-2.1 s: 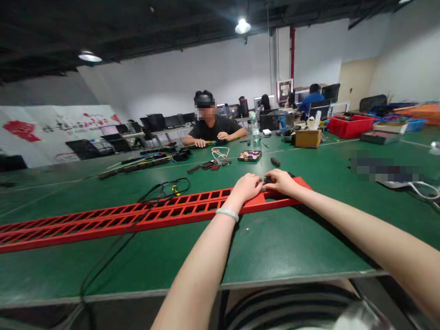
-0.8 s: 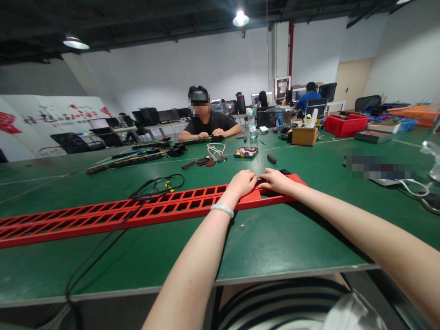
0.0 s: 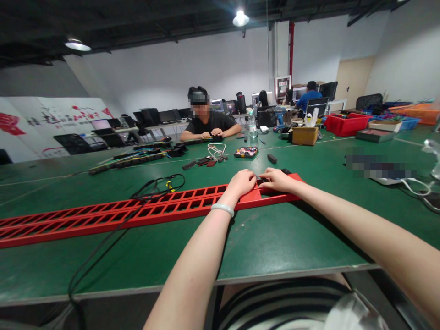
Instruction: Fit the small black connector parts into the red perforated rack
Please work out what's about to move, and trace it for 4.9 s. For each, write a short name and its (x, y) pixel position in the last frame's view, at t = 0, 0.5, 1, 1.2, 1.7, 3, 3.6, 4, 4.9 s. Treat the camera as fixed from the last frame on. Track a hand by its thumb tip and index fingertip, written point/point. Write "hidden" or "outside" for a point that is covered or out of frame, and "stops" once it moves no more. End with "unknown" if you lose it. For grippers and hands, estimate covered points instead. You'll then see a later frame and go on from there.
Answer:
left hand: (257, 178)/(255, 180) (257, 179)/(255, 178) (257, 179)/(255, 179) (256, 178)/(254, 178) (255, 176)/(254, 176) (252, 176)/(248, 177) (250, 177)/(248, 177) (255, 176)/(254, 170) (265, 179)/(259, 162)
right hand: (260, 187)/(258, 180) (261, 186)/(257, 181) (261, 185)/(257, 181) (261, 185)/(257, 181) (262, 181)/(259, 182) (262, 182)/(259, 183) (262, 182)/(258, 183) (263, 181)/(256, 173) (264, 182)/(256, 163)

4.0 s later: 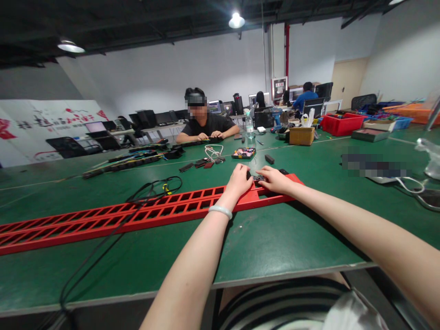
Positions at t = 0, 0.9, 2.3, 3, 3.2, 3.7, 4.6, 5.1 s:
small black connector part: (255, 177) (256, 176) (256, 175) (266, 176) (266, 178) stops
left hand: (253, 177)/(251, 171) (263, 180)/(256, 163) (263, 181)/(258, 162) (266, 185)/(267, 181) (265, 185)/(265, 185) (265, 183)/(264, 185) (264, 187)/(267, 179) (264, 187)/(268, 179)
right hand: (260, 182)/(254, 174) (262, 183)/(253, 164) (263, 182)/(256, 178) (268, 182)/(264, 173) (268, 184)/(263, 174) (267, 186)/(262, 178) stops

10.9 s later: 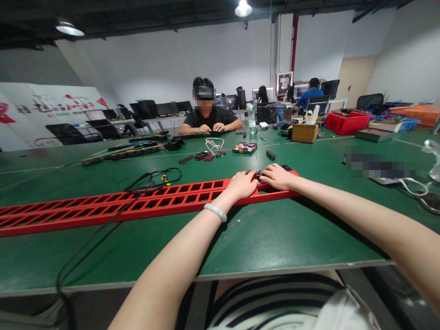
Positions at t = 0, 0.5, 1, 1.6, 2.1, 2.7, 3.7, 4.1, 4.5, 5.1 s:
small black connector part: (259, 175) (261, 175) (259, 176) (258, 174) (251, 170) (250, 169) (252, 172) (263, 175) (266, 176) (267, 178)
left hand: (257, 179)/(257, 171) (258, 180)/(259, 176) (258, 182)/(260, 178) (256, 181)/(258, 176) (248, 174)/(245, 170) (248, 173)/(246, 169) (262, 172)/(260, 169) (258, 176)/(262, 172) (259, 181)/(261, 180) (262, 183)/(261, 185)
right hand: (261, 180)/(260, 177) (263, 174)/(259, 171) (261, 176)/(259, 175) (261, 172)/(258, 171) (252, 176)/(247, 170) (251, 174)/(248, 168) (261, 181)/(251, 170) (272, 179)/(268, 167) (276, 182)/(271, 172) (274, 182)/(267, 172)

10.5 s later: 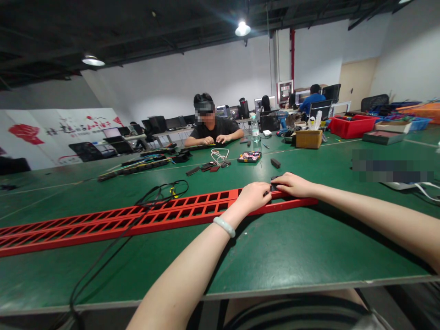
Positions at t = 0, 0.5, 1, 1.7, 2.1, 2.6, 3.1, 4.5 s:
left hand: (271, 194)/(269, 196) (270, 194)/(270, 196) (270, 193)/(269, 195) (268, 192)/(269, 190) (275, 192)/(272, 187) (274, 190)/(272, 189) (275, 191)/(274, 186) (268, 192)/(274, 190)
right hand: (278, 189)/(270, 184) (278, 189)/(270, 185) (278, 189)/(270, 185) (279, 192)/(267, 186) (278, 197)/(271, 187) (277, 198)/(268, 185) (278, 198)/(268, 188) (283, 189)/(281, 178)

